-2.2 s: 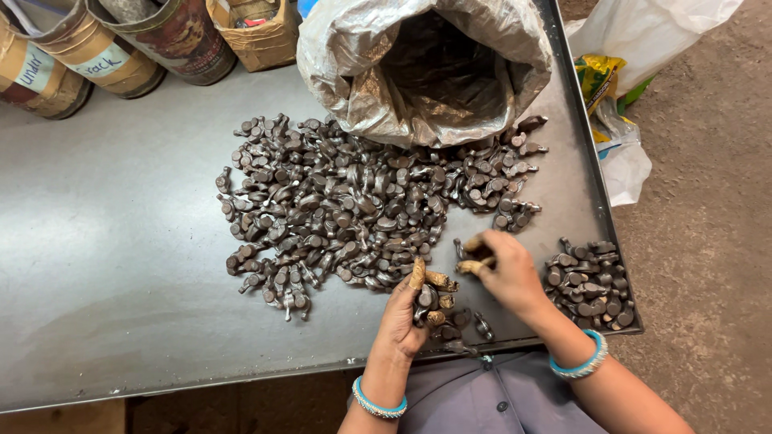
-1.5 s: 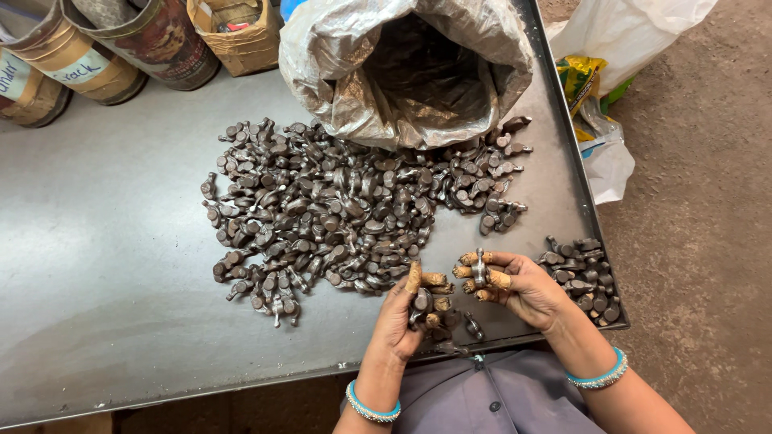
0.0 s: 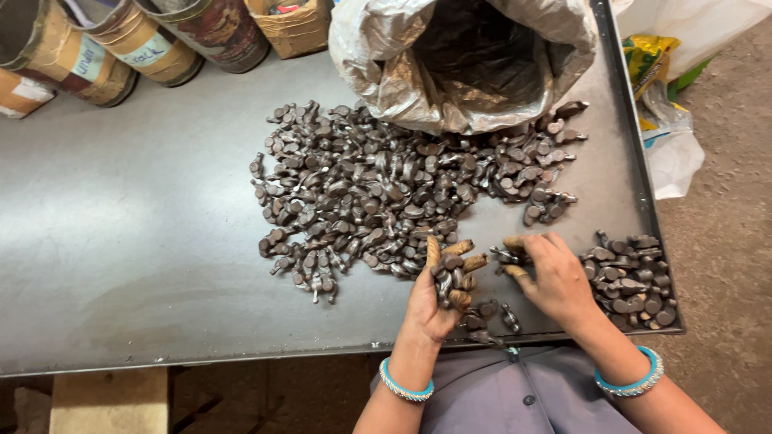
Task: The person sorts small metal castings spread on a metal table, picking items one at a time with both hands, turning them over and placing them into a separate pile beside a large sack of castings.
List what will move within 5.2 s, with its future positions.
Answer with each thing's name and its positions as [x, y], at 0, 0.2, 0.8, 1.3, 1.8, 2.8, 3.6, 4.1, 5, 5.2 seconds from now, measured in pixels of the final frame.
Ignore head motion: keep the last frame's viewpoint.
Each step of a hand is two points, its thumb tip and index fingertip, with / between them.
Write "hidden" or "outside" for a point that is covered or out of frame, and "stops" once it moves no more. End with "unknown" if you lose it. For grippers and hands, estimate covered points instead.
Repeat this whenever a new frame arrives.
first handful of dark metal castings: [450, 282] [458, 301] [455, 302] [463, 301] [461, 301] [462, 291] [453, 291] [462, 287] [479, 284] [486, 217]
small dark metal casting: [505, 256] [504, 257] [521, 260] [512, 264] [512, 269] [468, 282] hidden hidden hidden hidden
small dark metal casting: hidden hidden [528, 214] [528, 214] [528, 214] [533, 207] [515, 255] [524, 261] [491, 272] hidden
left hand: [431, 244]/[465, 245] [474, 281]/[478, 282] [468, 279]/[468, 269] [474, 271]/[481, 267] [475, 277]/[477, 268] [454, 257]/[471, 263] [446, 261]/[462, 263] [455, 263]/[461, 257] [469, 247]/[493, 245] [467, 175]/[493, 181]
right hand: [511, 269]/[515, 243] [508, 268]/[510, 242] [534, 265]/[522, 250] [537, 268]/[512, 256] [531, 271]/[507, 265] [513, 247]/[519, 226] [533, 258]/[521, 246] [537, 257]/[516, 252] [517, 262]/[516, 243] [551, 231]/[560, 186]

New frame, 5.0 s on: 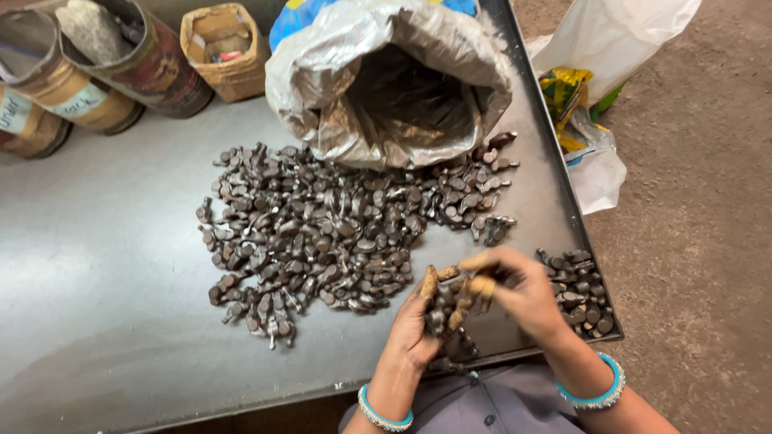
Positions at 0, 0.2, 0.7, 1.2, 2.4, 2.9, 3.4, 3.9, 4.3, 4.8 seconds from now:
first handful of dark metal castings: [442, 309] [441, 243] hidden hidden hidden hidden hidden hidden hidden hidden
second handful of dark metal castings: hidden hidden hidden hidden [430, 309] [424, 312] [426, 311] [419, 317] [427, 318] [373, 321]
small dark metal casting: [495, 231] [496, 232] [460, 268] [460, 270] [430, 308] hidden hidden hidden hidden hidden
small dark metal casting: hidden hidden hidden hidden [469, 257] [469, 265] [473, 276] [419, 315] [427, 318] hidden
small dark metal casting: hidden hidden [454, 246] [454, 246] [454, 246] [454, 246] [454, 246] [454, 246] [462, 264] hidden
left hand: [428, 273]/[451, 268] [418, 204]/[444, 208] [429, 181]/[399, 142] [433, 301]/[414, 272] [421, 280]/[435, 278] [416, 283]/[428, 280] [416, 278]/[432, 278] [405, 278]/[422, 281] [418, 282]/[428, 278] [394, 310]/[396, 298]
right hand: [473, 284]/[471, 265] [502, 251]/[505, 208] [484, 285]/[486, 254] [465, 279]/[458, 259] [476, 294]/[471, 269] [474, 276]/[478, 255] [488, 273]/[468, 266] [477, 248]/[466, 232] [477, 268]/[471, 256] [423, 273]/[413, 245]

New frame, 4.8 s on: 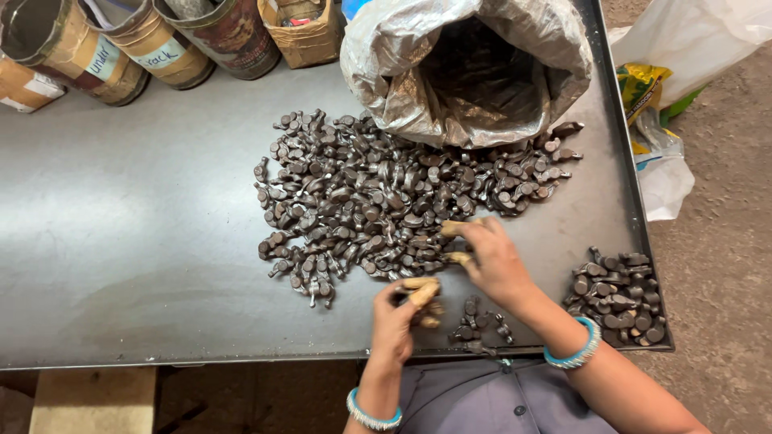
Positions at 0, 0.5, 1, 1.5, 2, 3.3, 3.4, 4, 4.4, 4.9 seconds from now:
second handful of dark metal castings: [403, 298] [370, 300] [438, 272] [451, 306] [434, 294] [460, 309] [461, 308] [443, 304] [455, 305] [472, 267]
small dark metal casting: hidden [469, 243] [517, 266] [501, 273] [436, 283] hidden hidden hidden hidden hidden
small dark metal casting: hidden hidden [504, 232] [504, 232] [504, 232] [504, 232] [504, 232] [504, 247] [505, 257] hidden
left hand: [426, 290]/[429, 279] [388, 290]/[387, 278] [458, 264]/[456, 248] [448, 272]/[463, 273] [421, 257]/[443, 265] [452, 269]/[475, 283] [451, 268]/[476, 284] [431, 270]/[455, 282] [452, 272]/[465, 271] [471, 239]/[481, 236]
right hand: [459, 258]/[453, 229] [468, 254]/[468, 234] [535, 261]/[524, 248] [520, 271]/[505, 257] [504, 245]/[480, 224] [499, 283]/[492, 265] [501, 266]/[497, 246] [515, 263]/[512, 243] [524, 264]/[508, 253] [509, 270]/[513, 248]

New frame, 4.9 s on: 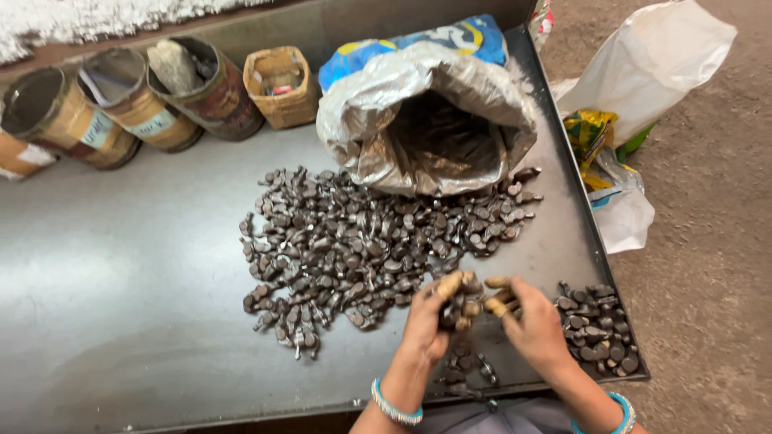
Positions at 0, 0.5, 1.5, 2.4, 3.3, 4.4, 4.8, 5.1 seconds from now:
third handful of dark metal castings: hidden hidden hidden hidden hidden [453, 337] [443, 333] [422, 319]
small dark metal casting: [477, 303] [480, 299] [513, 299] hidden hidden hidden hidden hidden
small dark metal casting: hidden [471, 289] [471, 289] [478, 297] [488, 317] [487, 319] hidden hidden
small dark metal casting: hidden hidden [469, 282] [469, 282] [469, 282] [469, 282] [473, 289] [473, 304]
left hand: [454, 278]/[464, 275] [457, 194]/[447, 171] [467, 315]/[459, 287] [426, 334]/[429, 325] [461, 332]/[454, 310] [473, 326]/[474, 314] [448, 301]/[455, 301] [449, 306]/[428, 273]
right hand: [494, 307]/[496, 285] [477, 310]/[482, 288] [525, 302]/[506, 293] [496, 311]/[481, 287] [503, 324]/[502, 298] [503, 309]/[500, 309] [493, 298]/[474, 271] [488, 305]/[477, 285]

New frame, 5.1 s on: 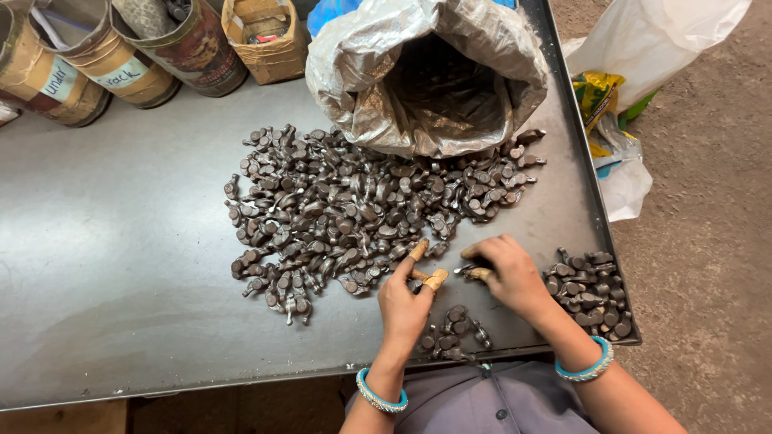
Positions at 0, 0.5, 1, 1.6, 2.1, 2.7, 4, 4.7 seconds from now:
third handful of dark metal castings: [415, 286] [436, 288] [440, 305] [417, 289] [420, 291] [435, 301] [415, 302] [425, 296]
small dark metal casting: [466, 271] [488, 276] [493, 283] [418, 277] hidden hidden hidden hidden
small dark metal casting: [435, 250] [460, 266] [464, 264] [468, 267] [485, 266] [481, 277] [438, 291] hidden
small dark metal casting: hidden hidden hidden hidden [444, 230] [444, 230] [444, 230] [483, 254]
left hand: [442, 273]/[422, 240] [461, 280]/[450, 254] [442, 270]/[453, 273] [390, 258]/[432, 267] [401, 266]/[425, 271] [434, 271]/[447, 269] [422, 296]/[418, 277] [407, 272]/[434, 270]
right hand: [481, 273]/[470, 253] [496, 284]/[488, 265] [493, 288]/[486, 275] [477, 277]/[469, 255] [502, 272]/[489, 259] [494, 282]/[488, 262] [455, 256]/[456, 224] [493, 255]/[491, 244]

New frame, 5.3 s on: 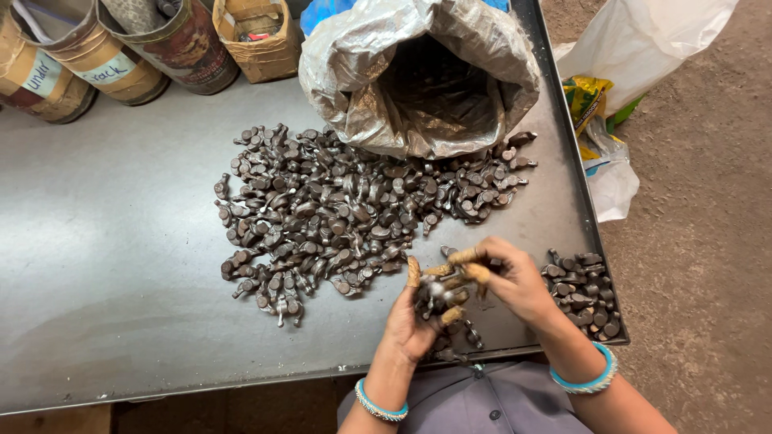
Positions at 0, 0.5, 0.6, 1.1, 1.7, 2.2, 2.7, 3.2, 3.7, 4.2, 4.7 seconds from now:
third handful of dark metal castings: [434, 299] [411, 296] [415, 299] [426, 301] [414, 301] [410, 304] [409, 302] [411, 299] [413, 303] [425, 306] [414, 304]
small dark metal casting: [449, 253] [462, 252] [476, 257] [473, 275] [417, 289] hidden hidden hidden hidden hidden hidden
small dark metal casting: hidden hidden hidden hidden [493, 210] [539, 213] stops
small dark metal casting: hidden hidden hidden hidden [464, 234] [466, 241] [473, 273] [477, 266] [489, 271] [431, 296] [421, 294]
left hand: [412, 271]/[438, 275] [396, 271]/[418, 270] [402, 270]/[424, 269] [416, 272]/[434, 269] [398, 272]/[422, 271] [395, 278]/[406, 285] [392, 277]/[411, 277] [395, 272]/[420, 270] [399, 275]/[417, 274] [409, 279]/[434, 275] [396, 276]/[420, 271]
right hand: [466, 270]/[456, 257] [465, 257]/[466, 236] [487, 258]/[476, 242] [488, 273]/[466, 255] [475, 247]/[468, 232] [488, 252]/[461, 224] [485, 285]/[481, 249] [485, 272]/[487, 253] [507, 268]/[482, 258] [455, 258]/[457, 230] [470, 264]/[477, 235]

